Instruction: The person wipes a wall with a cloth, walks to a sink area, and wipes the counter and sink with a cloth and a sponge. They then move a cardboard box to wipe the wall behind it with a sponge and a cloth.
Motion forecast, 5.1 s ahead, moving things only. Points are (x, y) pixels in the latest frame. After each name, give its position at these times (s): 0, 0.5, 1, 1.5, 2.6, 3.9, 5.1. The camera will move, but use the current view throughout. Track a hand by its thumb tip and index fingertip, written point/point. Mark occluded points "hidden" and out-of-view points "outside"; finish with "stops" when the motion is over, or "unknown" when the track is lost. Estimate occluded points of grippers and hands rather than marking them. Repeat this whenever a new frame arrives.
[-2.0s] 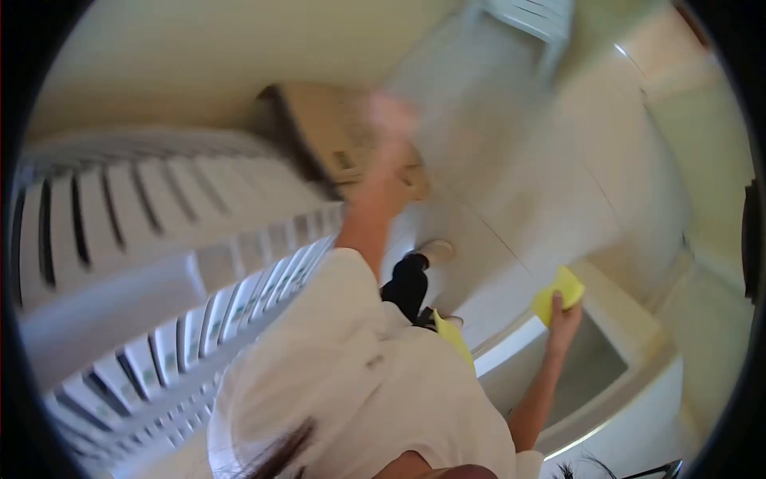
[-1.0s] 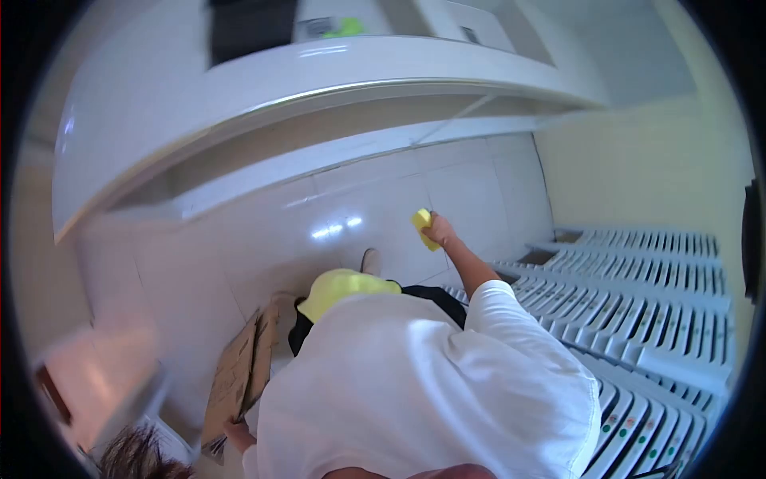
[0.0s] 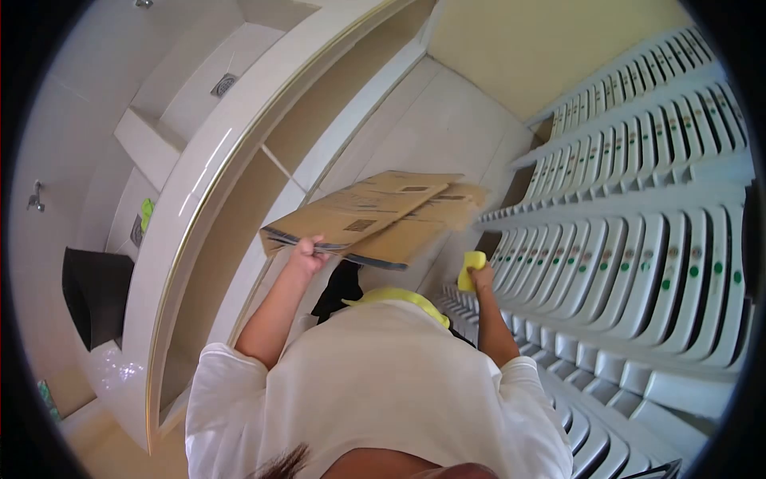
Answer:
yellow and green sponge: (472, 269) (529, 194) (540, 153) (512, 151) (453, 111) (434, 62) (423, 45)
flattened cardboard box: (377, 216) (443, 141) (452, 117) (424, 133) (427, 123) stops
left hand: (323, 230)/(323, 228) (417, 127)/(417, 127) (445, 108)/(445, 109) (415, 140)/(413, 142) (400, 89)/(397, 82) (396, 94)/(393, 86) (374, 61)/(367, 58)
right hand: (467, 264)/(477, 259) (527, 190)/(537, 183) (538, 151)/(544, 147) (511, 150)/(516, 146) (452, 108)/(447, 108) (432, 64)/(438, 57) (423, 48)/(425, 42)

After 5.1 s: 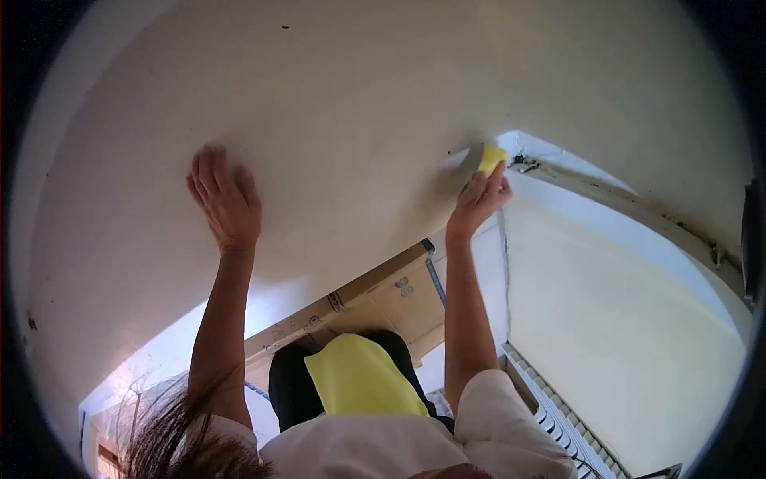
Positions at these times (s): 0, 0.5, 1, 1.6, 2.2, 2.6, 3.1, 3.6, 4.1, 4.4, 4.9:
yellow and green sponge: (485, 166) (415, 65) (106, 155) (103, 164) outside outside (72, 130) outside (116, 31) hidden outside
right hand: (477, 176)/(504, 161) (419, 78)/(427, 68) (127, 108)/(107, 97) (90, 193)/(76, 177) outside outside (90, 127)/(78, 114) outside (159, 1)/(116, 13) unknown

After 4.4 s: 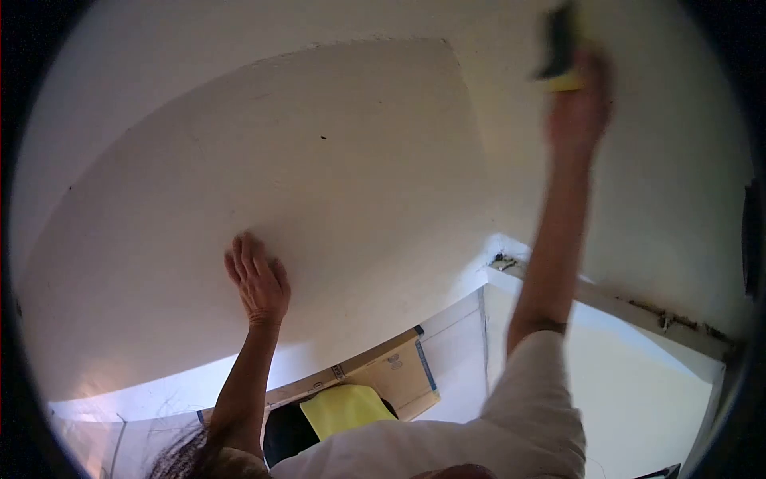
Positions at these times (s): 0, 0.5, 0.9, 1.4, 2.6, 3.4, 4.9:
yellow and green sponge: (560, 48) (470, 63) (578, 92) (728, 201) (392, 215) (443, 113) (345, 121)
right hand: (587, 56)/(581, 44) (472, 72)/(475, 66) (648, 112)/(657, 111) (708, 210)/(719, 192) (405, 245)/(407, 216) (448, 130)/(453, 116) (341, 134)/(341, 121)

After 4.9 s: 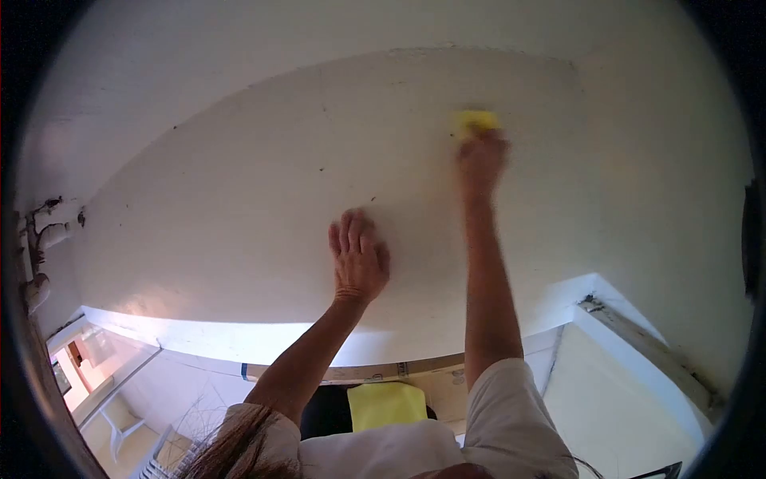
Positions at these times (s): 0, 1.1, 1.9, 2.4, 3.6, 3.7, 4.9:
yellow and green sponge: (476, 125) (416, 129) (274, 72) (450, 71) (502, 96) (494, 124) (277, 138)
left hand: (380, 244)/(368, 219) (384, 242)/(372, 215) (381, 244)/(366, 218) (378, 242)/(365, 215) (378, 243)/(366, 219) (377, 244)/(365, 219) (226, 289)/(211, 284)
right hand: (471, 136)/(472, 124) (429, 153)/(425, 133) (284, 93)/(281, 71) (390, 90)/(402, 72) (490, 105)/(498, 85) (469, 128)/(500, 129) (284, 160)/(282, 135)

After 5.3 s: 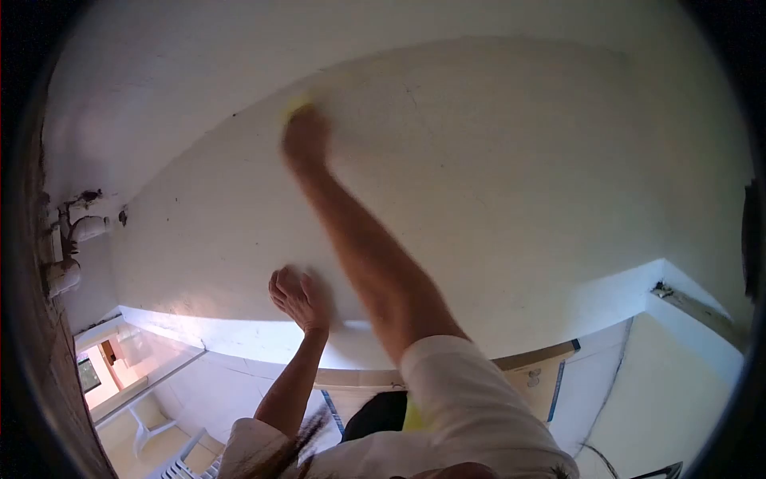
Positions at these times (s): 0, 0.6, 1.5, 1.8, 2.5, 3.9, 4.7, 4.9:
yellow and green sponge: (299, 111) (417, 217) (446, 193) (307, 266) (396, 298) (636, 296) (662, 209) (653, 144)
left hand: (306, 271)/(285, 266) (287, 285)/(280, 277) (268, 304)/(262, 297) (273, 302)/(266, 293) (268, 301)/(264, 292) (438, 234)/(420, 211) (453, 214)/(430, 188) (453, 216)/(432, 189)
right hand: (302, 121)/(310, 102) (398, 251)/(412, 227) (440, 220)/(442, 201) (310, 291)/(310, 271) (399, 322)/(400, 312) (626, 309)/(637, 294) (655, 221)/(664, 202) (647, 153)/(651, 142)

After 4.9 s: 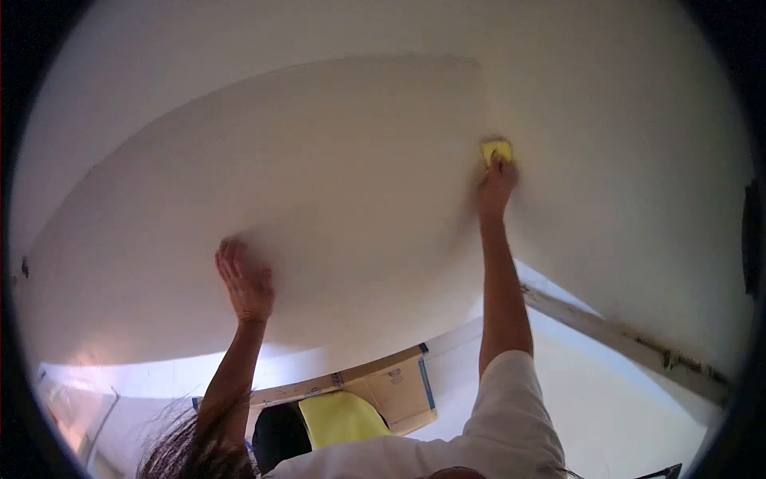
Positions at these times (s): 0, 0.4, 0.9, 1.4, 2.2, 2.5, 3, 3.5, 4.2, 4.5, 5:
yellow and green sponge: (497, 154) (484, 72) (475, 161) (450, 285) (171, 384) (158, 375) (139, 359) (175, 327) (166, 360) (160, 345) (156, 293)
flattened cardboard box: (353, 386) (353, 386) (353, 386) (353, 386) (341, 391) (346, 393) (348, 379) (353, 368) stops
left hand: (266, 260)/(242, 240) (266, 261)/(242, 239) (256, 270)/(230, 250) (164, 378)/(149, 371) (232, 416)/(229, 416) (240, 416)/(242, 409) stops
right hand: (489, 164)/(496, 152) (475, 81)/(485, 73) (419, 121)/(436, 112) (443, 283)/(453, 265) (179, 395)/(173, 391) (132, 394)/(131, 391) (146, 366)/(136, 358) (162, 317)/(157, 307) (166, 358)/(159, 351) (161, 343)/(156, 343) (152, 288)/(147, 285)

